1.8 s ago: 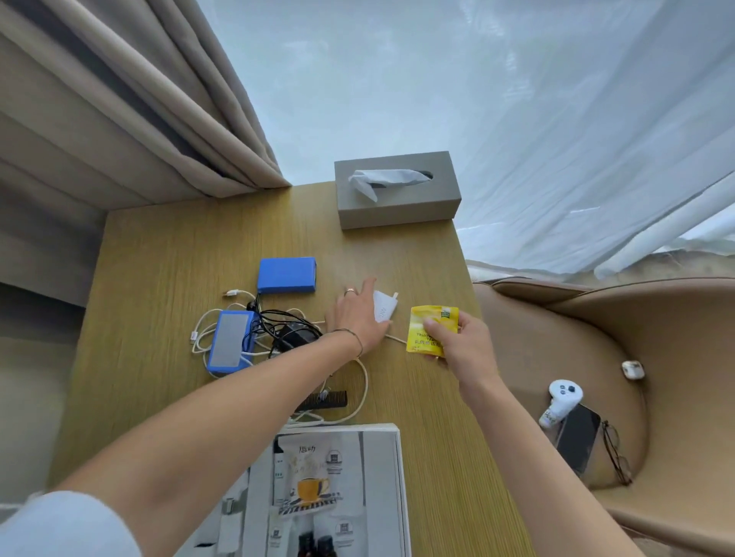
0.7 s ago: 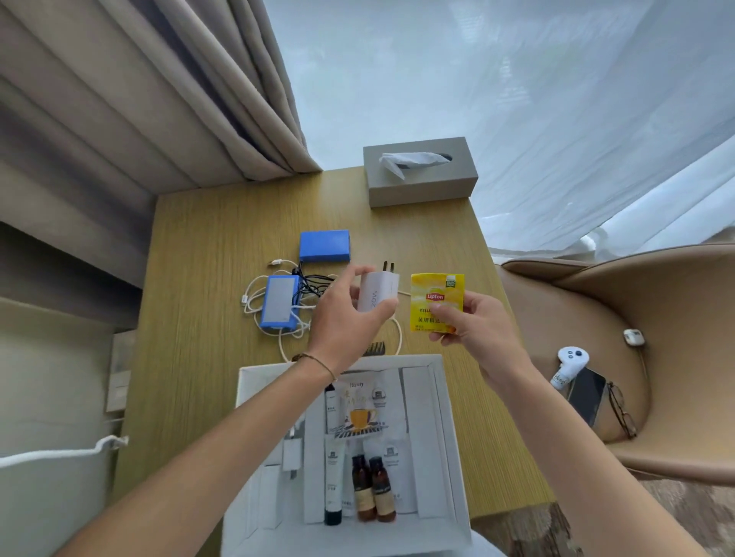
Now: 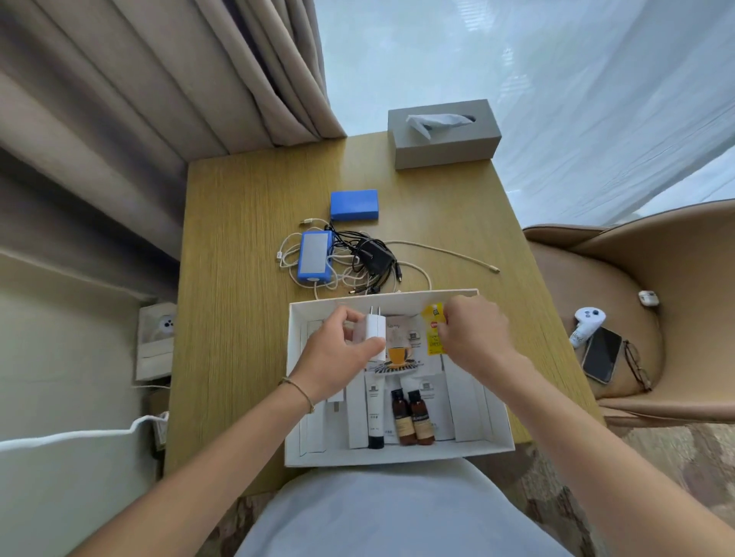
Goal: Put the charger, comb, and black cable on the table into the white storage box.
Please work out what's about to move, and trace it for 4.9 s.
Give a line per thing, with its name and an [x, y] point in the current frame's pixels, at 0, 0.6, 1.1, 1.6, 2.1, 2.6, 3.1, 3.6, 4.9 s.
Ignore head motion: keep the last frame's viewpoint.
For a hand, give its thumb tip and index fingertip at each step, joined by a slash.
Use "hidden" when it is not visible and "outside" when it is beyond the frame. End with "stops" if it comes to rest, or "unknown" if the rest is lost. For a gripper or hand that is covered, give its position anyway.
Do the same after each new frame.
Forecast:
white wall charger: [376, 332] [411, 373] [439, 405] [437, 421] stops
dark comb: [408, 289] [408, 289] [408, 289] [408, 289] [408, 289] [408, 289] [402, 299] [366, 225] [385, 370]
left hand: [381, 338]/[367, 324] [430, 387]/[409, 365] [451, 396]/[426, 382] [446, 350]/[448, 345] [411, 262]/[416, 256] [401, 289]/[398, 283] [387, 299]/[385, 297] [366, 217]/[366, 218] [379, 352]/[376, 347]
right hand: [449, 321]/[457, 335] [445, 315]/[448, 325] [454, 318]/[450, 322] [449, 305]/[441, 309] [457, 241]/[446, 246] [444, 253]/[436, 257] [438, 251]/[432, 257] [393, 247]/[386, 233] [381, 258]/[379, 247]

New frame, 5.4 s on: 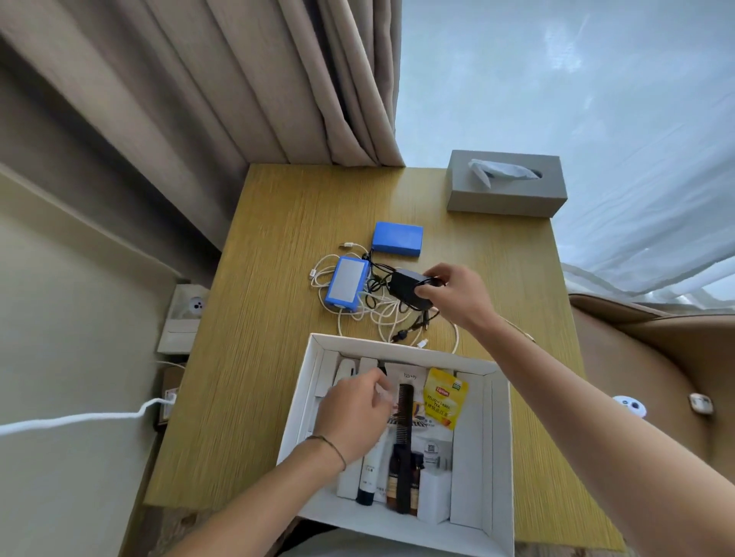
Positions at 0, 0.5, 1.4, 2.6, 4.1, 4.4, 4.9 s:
black power adapter with cable: [410, 288] [413, 276] [371, 282] [382, 338] [403, 434] [399, 442] [399, 442]
left hand: [387, 390]/[392, 387] [433, 286]/[412, 221] [356, 323]/[350, 283] [359, 356]/[361, 334] [345, 403]/[358, 399] [343, 359]/[356, 355] [331, 285]/[341, 270]
right hand: [418, 289]/[423, 275] [432, 265]/[426, 273] [397, 295]/[394, 308] [389, 362]/[374, 337] [396, 427]/[404, 421] [410, 372]/[403, 376] [406, 290]/[398, 289]

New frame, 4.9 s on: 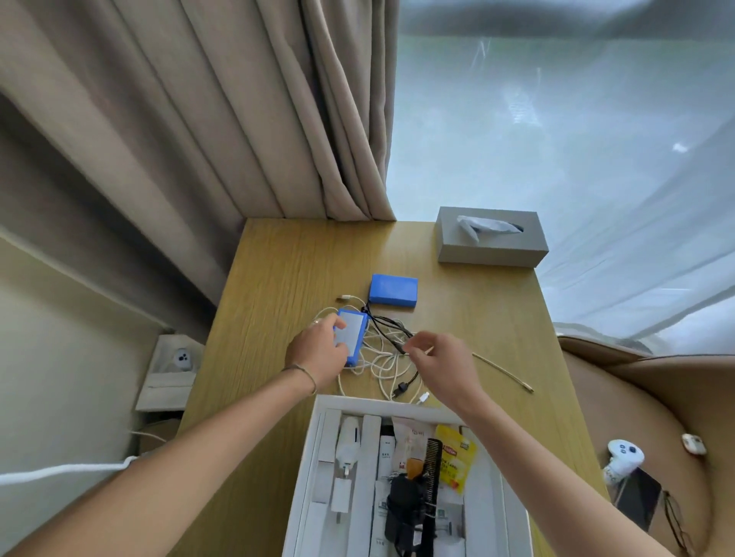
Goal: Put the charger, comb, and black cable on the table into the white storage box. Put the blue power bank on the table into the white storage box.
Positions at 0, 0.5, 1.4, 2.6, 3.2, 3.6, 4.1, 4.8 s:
blue power bank: [350, 335] [353, 329] [341, 307] [405, 447] [408, 436] stops
left hand: [334, 342]/[343, 326] [368, 343]/[340, 306] [354, 331]/[333, 284] [378, 438]/[383, 431] [383, 453]/[380, 444] [392, 458]/[378, 436] [386, 399]/[399, 388] [378, 297]/[383, 277]
right hand: [409, 346]/[401, 345] [413, 346]/[401, 345] [376, 309]/[367, 297] [429, 445]/[443, 470] [423, 444]/[422, 467] [422, 443]/[451, 477] [444, 383]/[440, 395] [432, 309]/[425, 306]

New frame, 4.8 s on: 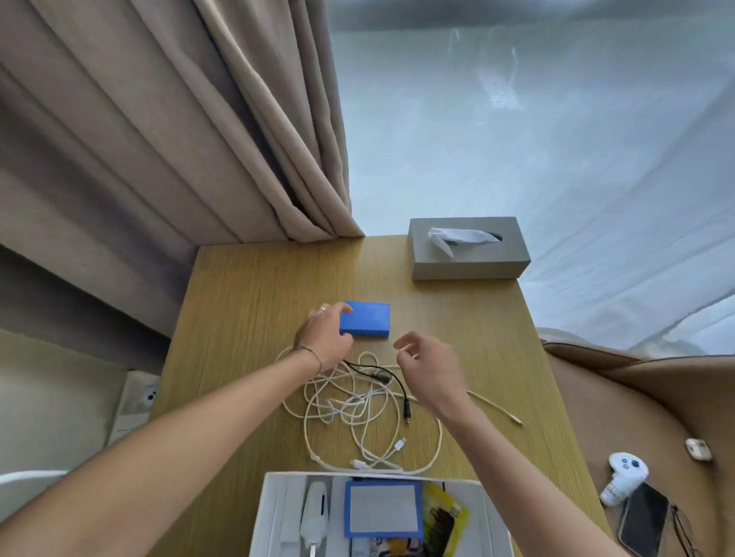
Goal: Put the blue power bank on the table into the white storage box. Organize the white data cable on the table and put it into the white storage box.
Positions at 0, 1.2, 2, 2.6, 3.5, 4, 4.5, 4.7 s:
blue power bank: [365, 318] [392, 334] [473, 473] outside outside outside stops
left hand: [343, 334]/[348, 309] [390, 364]/[384, 318] outside outside outside [372, 544]/[387, 535] [331, 393]/[334, 374] [343, 395]/[337, 397]
right hand: [402, 350]/[394, 346] [403, 336]/[393, 326] [466, 476]/[446, 464] outside outside [436, 531]/[445, 542] [400, 420]/[396, 418] [405, 417]/[398, 418]

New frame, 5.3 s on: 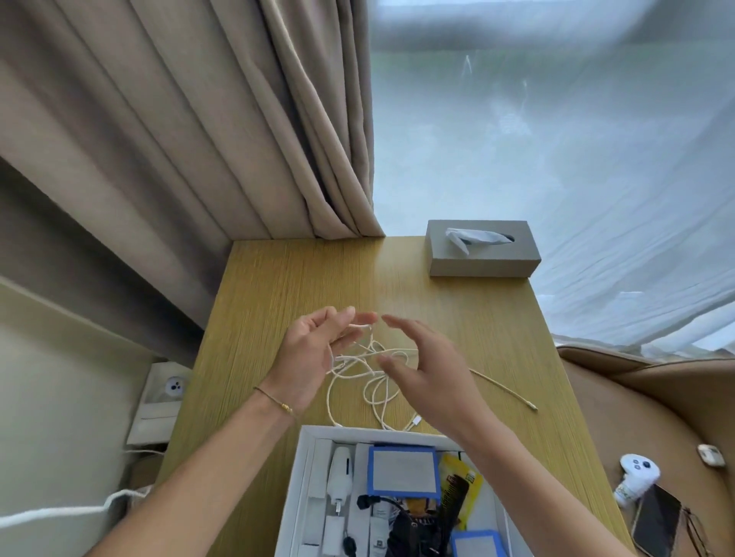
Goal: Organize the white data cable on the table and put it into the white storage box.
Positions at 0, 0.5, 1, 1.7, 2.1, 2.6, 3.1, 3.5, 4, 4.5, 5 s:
white data cable: [362, 350] [286, 291] [240, 340] [198, 327] [273, 391] [196, 334] [221, 384] [266, 408] [211, 384] [220, 392] [184, 356]
off-white cable: [385, 385] [313, 423] [339, 414] [363, 421] [312, 441] [289, 473] [292, 484] stops
left hand: [355, 312]/[350, 332] [244, 237]/[258, 249] [173, 256]/[189, 269] [136, 265]/[155, 315] [319, 409]/[295, 402] [158, 273]/[226, 272] [198, 291]/[210, 334] [295, 420]/[255, 424] [235, 375]/[227, 414] [222, 365]/[212, 433] [199, 336]/[228, 360]
right hand: [377, 352]/[378, 309] [280, 335]/[301, 261] [310, 334]/[328, 366] [274, 373]/[288, 413] [280, 362]/[294, 397] [293, 330]/[313, 363] [284, 414]/[303, 435] [314, 397]/[299, 399] [309, 392]/[315, 409] [320, 362]/[313, 352] [252, 415]/[248, 447]

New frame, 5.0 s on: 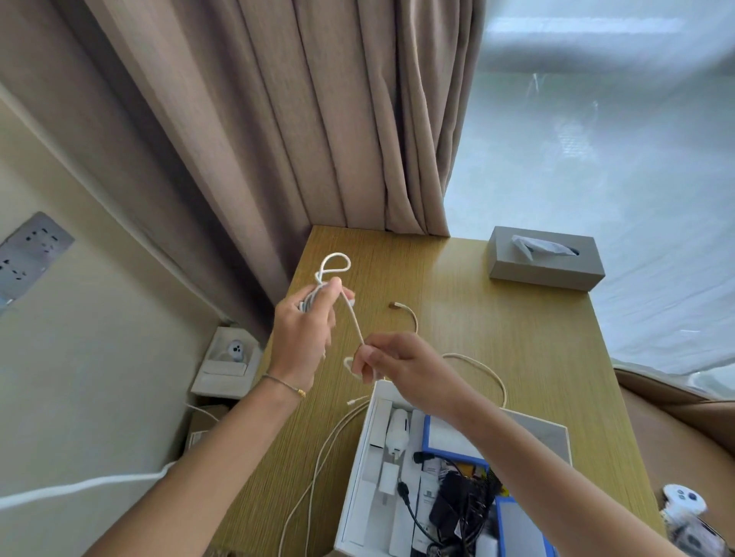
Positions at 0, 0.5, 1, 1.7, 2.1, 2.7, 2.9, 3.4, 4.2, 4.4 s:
white data cable: [319, 293] [297, 327] [391, 365] [346, 352] [330, 328] [374, 385] [389, 403] [400, 412] [384, 539] [383, 548]
left hand: [336, 279]/[350, 302] [293, 271]/[290, 294] [426, 385]/[406, 386] [332, 288]/[341, 329] [364, 312]/[344, 331] [400, 347]/[419, 359] [402, 348]/[421, 383] [426, 403]/[418, 416] [410, 489]/[403, 470] [419, 485]/[410, 465]
right hand: [362, 347]/[356, 372] [379, 372]/[389, 406] [392, 308]/[396, 329] [356, 354]/[361, 386] [388, 366]/[396, 399] [423, 362]/[424, 389] [405, 396]/[412, 431] [451, 425]/[453, 460] [461, 458]/[454, 476] [465, 442]/[459, 457]

